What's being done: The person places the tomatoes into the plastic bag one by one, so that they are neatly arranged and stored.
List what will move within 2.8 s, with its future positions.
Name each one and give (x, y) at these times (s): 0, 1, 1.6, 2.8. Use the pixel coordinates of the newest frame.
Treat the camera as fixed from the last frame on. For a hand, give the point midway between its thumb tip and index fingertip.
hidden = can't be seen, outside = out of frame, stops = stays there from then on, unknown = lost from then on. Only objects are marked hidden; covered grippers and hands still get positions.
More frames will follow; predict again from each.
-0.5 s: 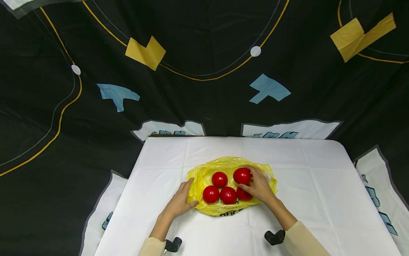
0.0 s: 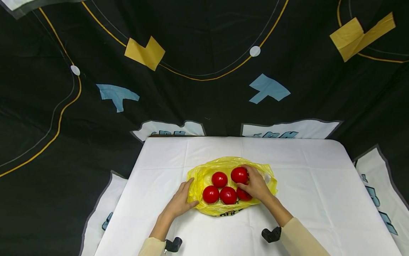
right hand: (234, 175) (231, 176) (231, 176) (261, 180)

